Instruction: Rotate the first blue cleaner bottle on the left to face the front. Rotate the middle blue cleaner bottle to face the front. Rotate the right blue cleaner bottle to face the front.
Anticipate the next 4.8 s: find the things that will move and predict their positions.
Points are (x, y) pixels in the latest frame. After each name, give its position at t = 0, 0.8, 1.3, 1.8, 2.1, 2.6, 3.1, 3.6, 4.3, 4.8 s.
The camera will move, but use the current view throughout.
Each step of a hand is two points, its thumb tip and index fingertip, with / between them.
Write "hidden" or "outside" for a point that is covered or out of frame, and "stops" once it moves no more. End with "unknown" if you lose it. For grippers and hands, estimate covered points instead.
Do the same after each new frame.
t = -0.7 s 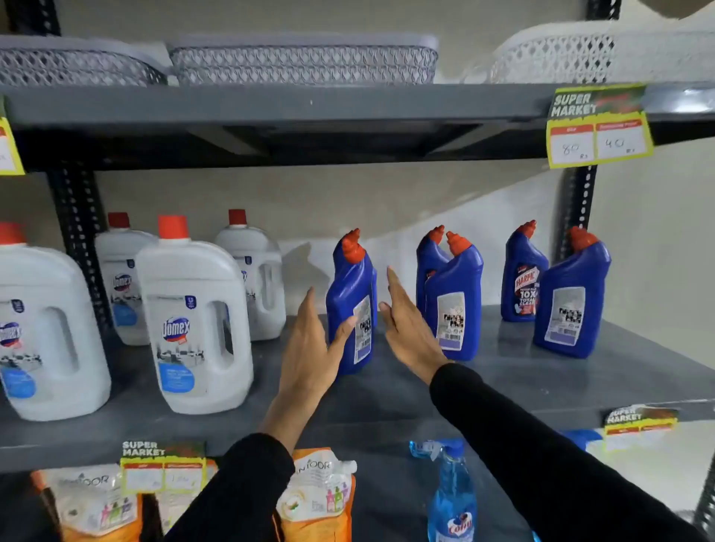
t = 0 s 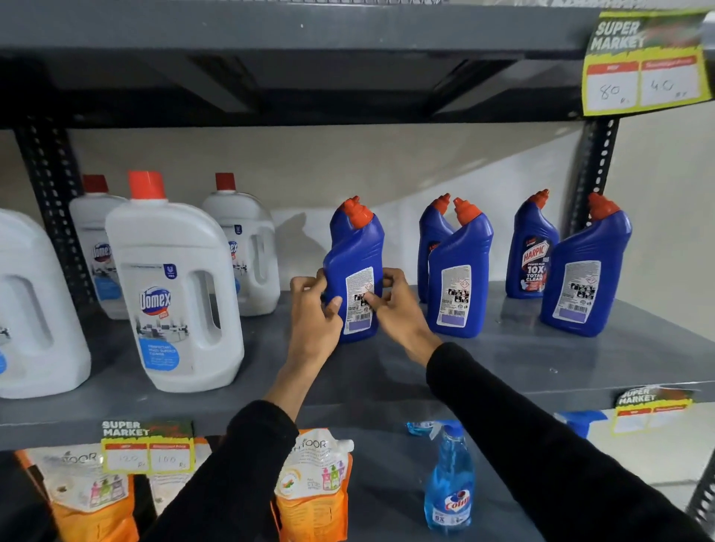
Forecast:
blue Harpic cleaner bottle: (354, 277) (350, 260) (349, 275) stops
blue Harpic cleaner bottle: (459, 275) (459, 275) (459, 275) (459, 275) (459, 275) (461, 273) (460, 230) (463, 268) stops
left hand: (336, 296)/(330, 270) (350, 248)/(354, 247) (342, 269)/(348, 264) (342, 264)/(307, 241) (437, 259)/(428, 241) (452, 292)/(448, 271) (485, 241)/(473, 239) (453, 258)/(457, 259) (522, 255)/(502, 225) (585, 282)/(565, 269)
right hand: (365, 293)/(377, 274) (363, 288)/(371, 261) (351, 302)/(368, 279) (396, 292)/(421, 253) (465, 274)/(507, 234) (470, 298)/(474, 275) (477, 282)/(467, 256) (464, 303)/(472, 283) (526, 260)/(544, 230) (580, 302)/(597, 278)

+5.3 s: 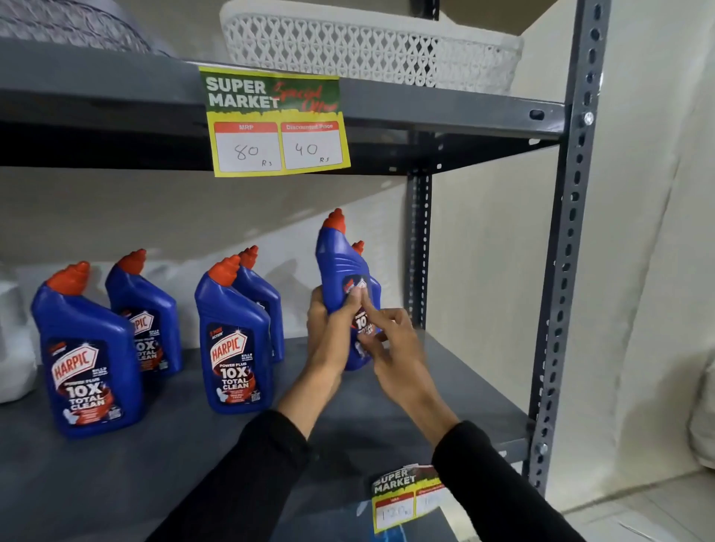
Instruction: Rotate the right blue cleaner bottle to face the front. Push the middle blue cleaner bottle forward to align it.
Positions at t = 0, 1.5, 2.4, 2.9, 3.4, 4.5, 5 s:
blue Harpic cleaner bottle: (234, 341) (234, 341) (234, 341) (234, 341) (234, 341) (236, 355) (235, 358)
blue Harpic cleaner bottle: (344, 285) (369, 325) (384, 342) stops
left hand: (360, 289)/(353, 284) (361, 374)/(350, 356) (363, 376)/(342, 341) (165, 365)/(187, 358) (166, 366)/(218, 371) (160, 386)/(211, 393) outside
right hand: (369, 335)/(362, 303) (390, 368)/(393, 349) (419, 371)/(428, 324) (289, 348)/(270, 346) (279, 346)/(256, 360) (271, 367)/(260, 358) (98, 375)/(108, 339)

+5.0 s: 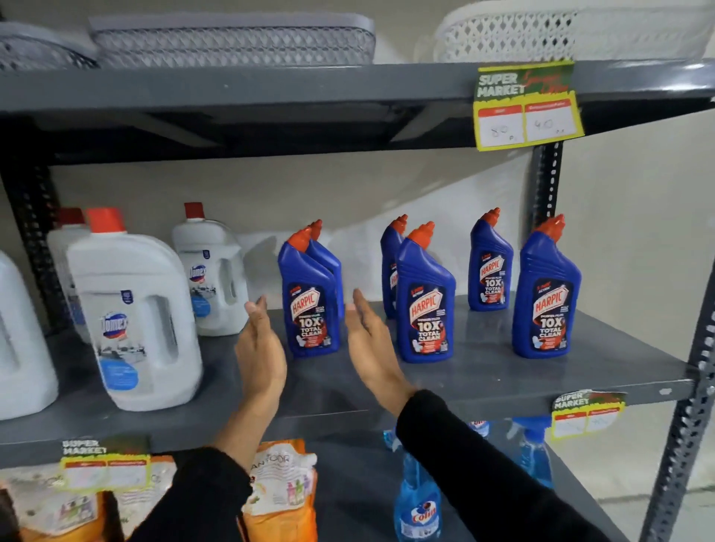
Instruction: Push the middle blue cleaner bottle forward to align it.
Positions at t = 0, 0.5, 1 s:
left hand: (251, 305)/(265, 297) (270, 310)/(300, 321) (269, 321)/(302, 339)
right hand: (346, 305)/(344, 281) (339, 302)/(323, 325) (341, 319)/(324, 337)

